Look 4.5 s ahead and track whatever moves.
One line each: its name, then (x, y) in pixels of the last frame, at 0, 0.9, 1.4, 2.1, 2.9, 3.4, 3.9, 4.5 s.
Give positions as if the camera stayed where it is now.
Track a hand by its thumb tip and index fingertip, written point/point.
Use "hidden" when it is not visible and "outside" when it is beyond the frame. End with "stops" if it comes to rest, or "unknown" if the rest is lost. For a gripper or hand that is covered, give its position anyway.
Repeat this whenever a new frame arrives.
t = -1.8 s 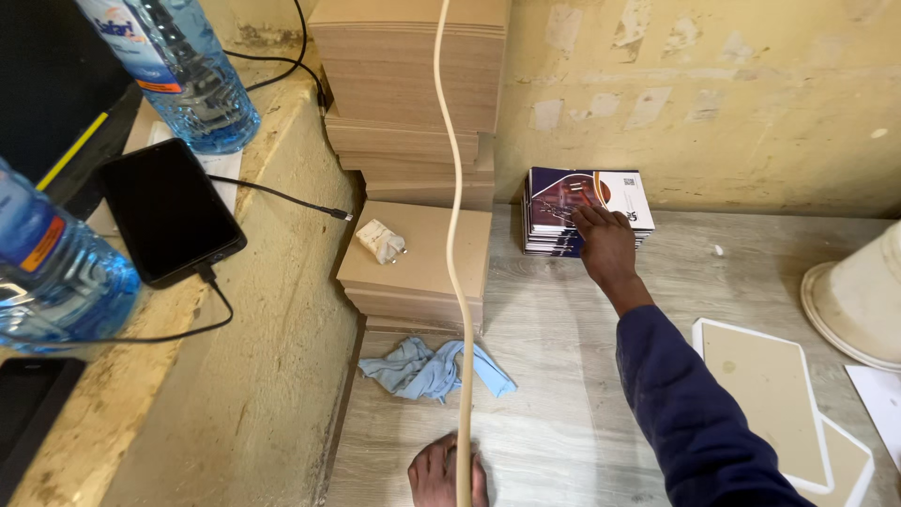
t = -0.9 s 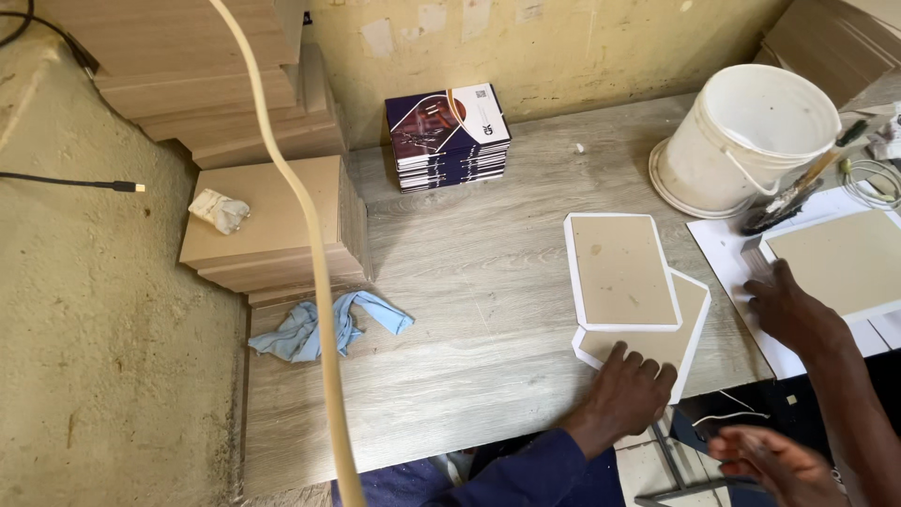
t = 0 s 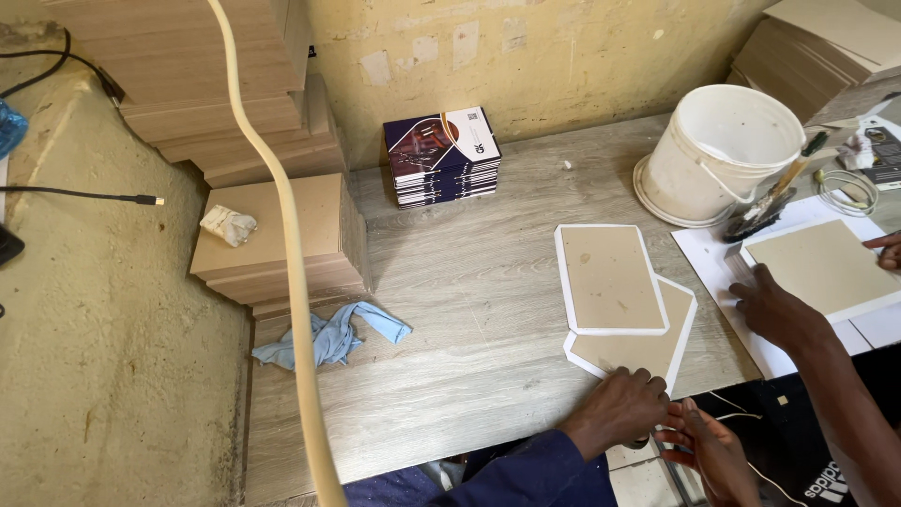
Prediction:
light blue cloth: (329, 338) (329, 338) (329, 338) (329, 338) (410, 331) (365, 321) (339, 316) (339, 316)
cardboard book cover with paper edges: (635, 342) outside (409, 402) (389, 389) (366, 383) (350, 391) (380, 451) (414, 407)
left hand: (655, 416)/(653, 415) (442, 490)/(459, 426) (392, 380)/(392, 356) (425, 386)/(414, 345) (424, 383)/(418, 375) (431, 383)/(422, 366) (450, 469)/(413, 444) (402, 374)/(386, 357)
right hand: (689, 407)/(666, 415) (553, 431)/(580, 436) (417, 385)/(430, 347) (450, 391)/(459, 354) (422, 363)/(436, 371) (385, 354)/(378, 359) (497, 386)/(493, 370) (473, 343)/(475, 340)

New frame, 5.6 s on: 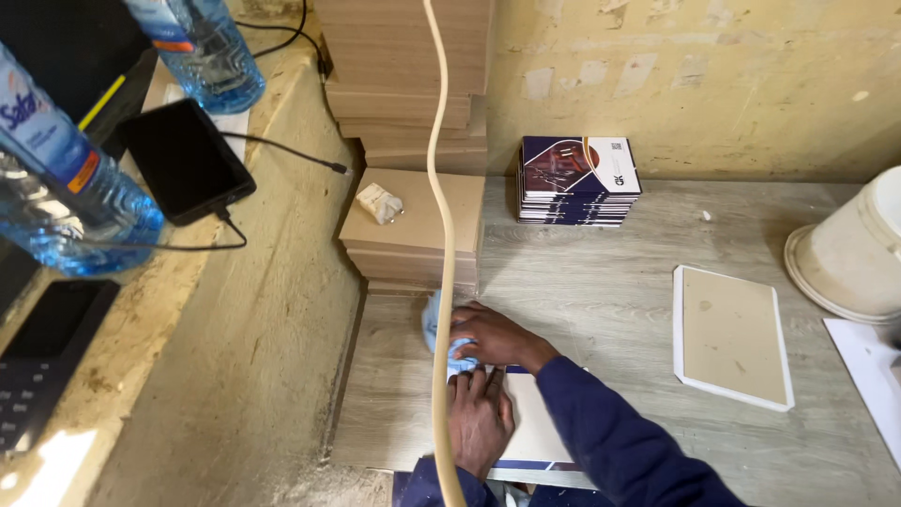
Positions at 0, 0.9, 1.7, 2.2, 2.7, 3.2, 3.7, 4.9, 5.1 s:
light blue cloth: (450, 338) (454, 341) (522, 283) stops
cardboard book cover with paper edges: (521, 422) (525, 421) (521, 459) (527, 458) (523, 460) (525, 457) (527, 460) (512, 431) (504, 446)
left hand: (504, 402)/(500, 370) (511, 408)/(503, 400) (474, 424)/(484, 430) (475, 422)/(481, 423) (483, 410)/(481, 405) (475, 409)/(482, 414) (470, 417)/(478, 432) (472, 385)/(475, 353) (492, 395)/(477, 362)
right hand: (453, 366)/(443, 358) (470, 365)/(466, 360) (549, 407)/(533, 399) (555, 398)/(554, 385) (569, 397)/(562, 392) (575, 395)/(568, 392) (579, 395)/(572, 393) (512, 386)/(517, 369) (509, 398)/(524, 408)

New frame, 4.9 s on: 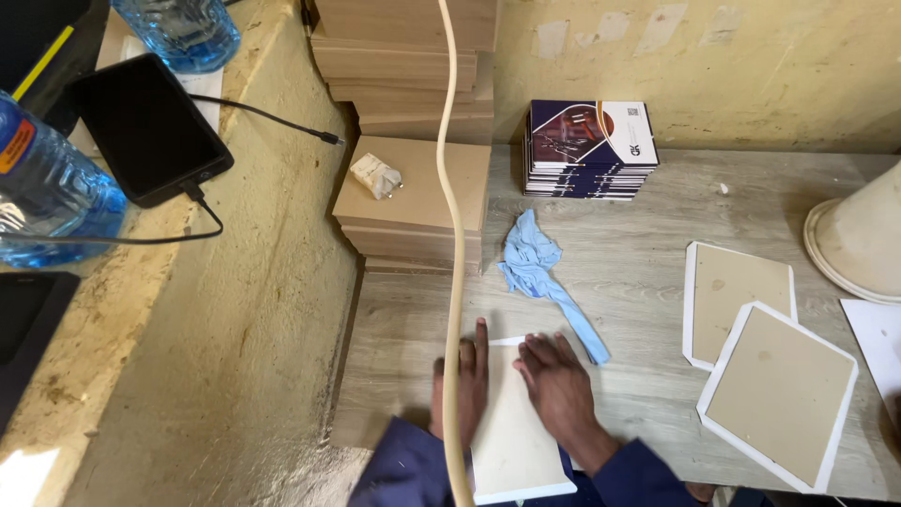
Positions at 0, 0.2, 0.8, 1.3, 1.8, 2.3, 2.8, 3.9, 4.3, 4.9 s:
light blue cloth: (532, 263) (532, 263) (493, 327) (539, 329) (531, 265) stops
cardboard book cover with paper edges: (515, 420) (507, 435) (506, 437) (502, 434) (486, 436) (510, 449) (518, 449) (521, 445) (519, 450) (518, 416)
left hand: (476, 372)/(479, 339) (496, 383)/(481, 349) (488, 394)/(483, 369) (484, 397)/(484, 373) (474, 495)/(443, 460) (438, 398)/(460, 384) (451, 416)/(455, 406) (460, 405)/(482, 404) (460, 405)/(453, 397) (459, 349)/(461, 341)
right hand: (516, 373)/(521, 356) (513, 386)/(528, 396) (514, 360)/(503, 365) (570, 361)/(558, 364) (443, 475)/(431, 456) (538, 390)/(519, 385) (541, 379)/(539, 371) (573, 377)/(567, 374) (569, 387)/(559, 392) (539, 347)/(540, 346)

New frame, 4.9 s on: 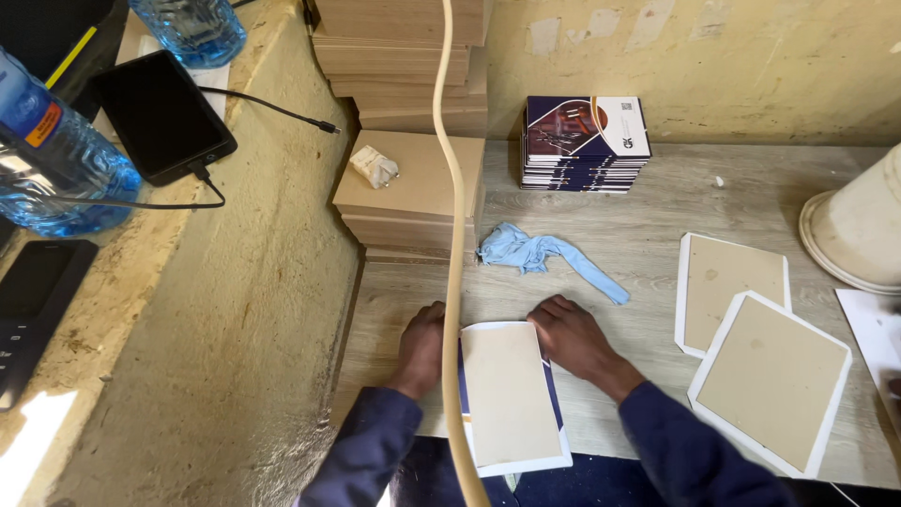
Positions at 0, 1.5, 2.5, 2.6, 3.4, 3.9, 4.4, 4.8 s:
light blue cloth: (528, 251) (505, 302) (535, 256) stops
cardboard book cover with paper edges: (510, 396) (508, 398) (518, 414) (520, 419) (596, 144) (589, 131) stops
cardboard book cover with paper edges: (729, 290) (729, 290) (729, 290) (729, 290) (729, 290) (729, 290) (697, 269) (597, 310)
left hand: (454, 333)/(457, 326) (492, 373)/(484, 345) (481, 366)/(475, 353) (479, 383)/(468, 367) (518, 323)/(523, 303) (679, 362)/(683, 365) (638, 278)/(641, 276) (590, 416)/(593, 414)
right hand: (532, 331)/(533, 331) (523, 333)/(522, 337) outside/(532, 498) (573, 486)/(549, 477) (597, 188)/(571, 157) (650, 223)/(634, 201) (736, 374)/(671, 358) (652, 344)/(649, 334)

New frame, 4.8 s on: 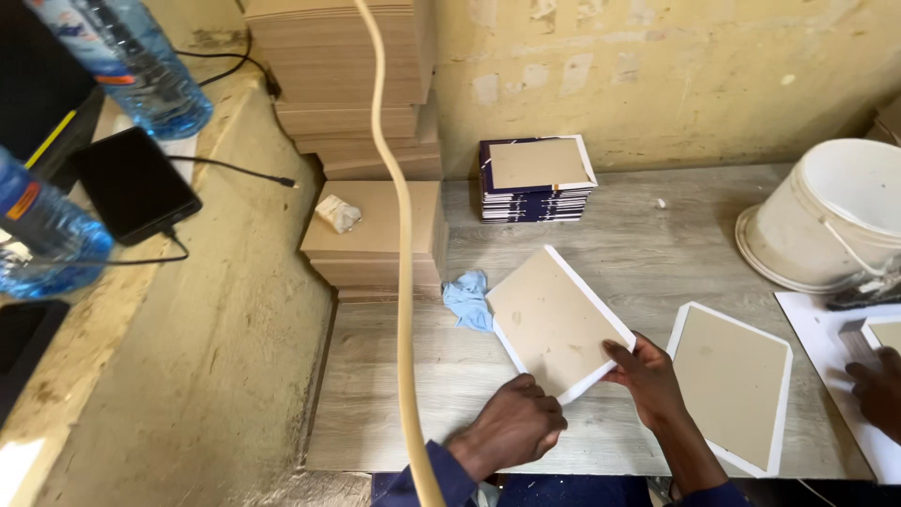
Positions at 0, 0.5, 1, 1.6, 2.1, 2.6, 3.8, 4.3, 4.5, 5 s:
light blue cloth: (469, 300) (472, 295) (473, 300) (473, 300) (473, 300) (472, 301) (487, 251) stops
cardboard book cover with paper edges: (558, 325) (616, 421) (502, 461) (495, 416) (497, 418) (497, 414) (495, 428) (496, 461) (494, 445) (497, 410)
left hand: (558, 426)/(561, 425) (499, 348)/(497, 333) (462, 443)/(451, 409) (469, 390)/(472, 373) (481, 400)/(478, 367) (475, 402)/(481, 367) (477, 482)/(480, 480) (452, 496)/(461, 473) (456, 439)/(445, 414) (472, 391)/(470, 369)
right hand: (612, 352)/(609, 343) (696, 446)/(693, 430) (545, 429)/(535, 423) (481, 394)/(484, 380) (492, 403)/(511, 371) (462, 338)/(456, 329) (514, 373)/(529, 379) (497, 376)/(477, 345) (522, 426)/(537, 418) (474, 391)/(487, 372)

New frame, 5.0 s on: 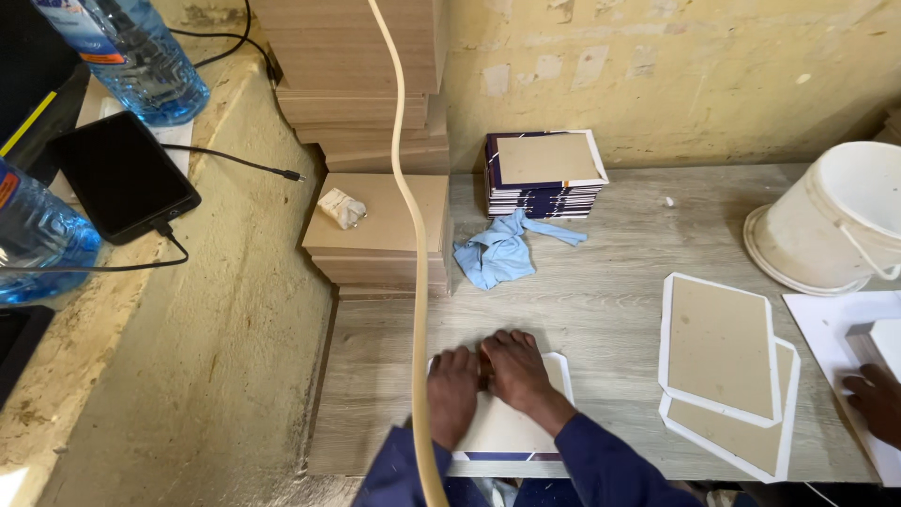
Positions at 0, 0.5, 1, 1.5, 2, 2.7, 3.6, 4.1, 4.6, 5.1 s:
light blue cloth: (498, 251) (498, 251) (476, 322) (486, 325) (428, 316) stops
cardboard book cover with paper edges: (503, 411) (501, 414) (505, 408) (508, 415) (509, 432) (528, 461) (526, 461) (522, 454) (523, 455) (517, 490)
left hand: (477, 391)/(475, 369) (479, 399)/(478, 369) (479, 403)/(483, 370) (483, 407)/(481, 374) (516, 476)/(489, 457) (478, 425)/(487, 423) (478, 425)/(477, 415) (464, 419)/(473, 422) (469, 432)/(471, 427) (466, 460)/(466, 459)
right hand: (479, 391)/(492, 372) (500, 409)/(528, 373) (487, 367)/(494, 370) (507, 366)/(501, 367) (517, 385)/(532, 381) (552, 395)/(552, 385) (571, 392)/(564, 403) (576, 391)/(567, 391) (577, 393)/(568, 394) (569, 453)/(572, 459)

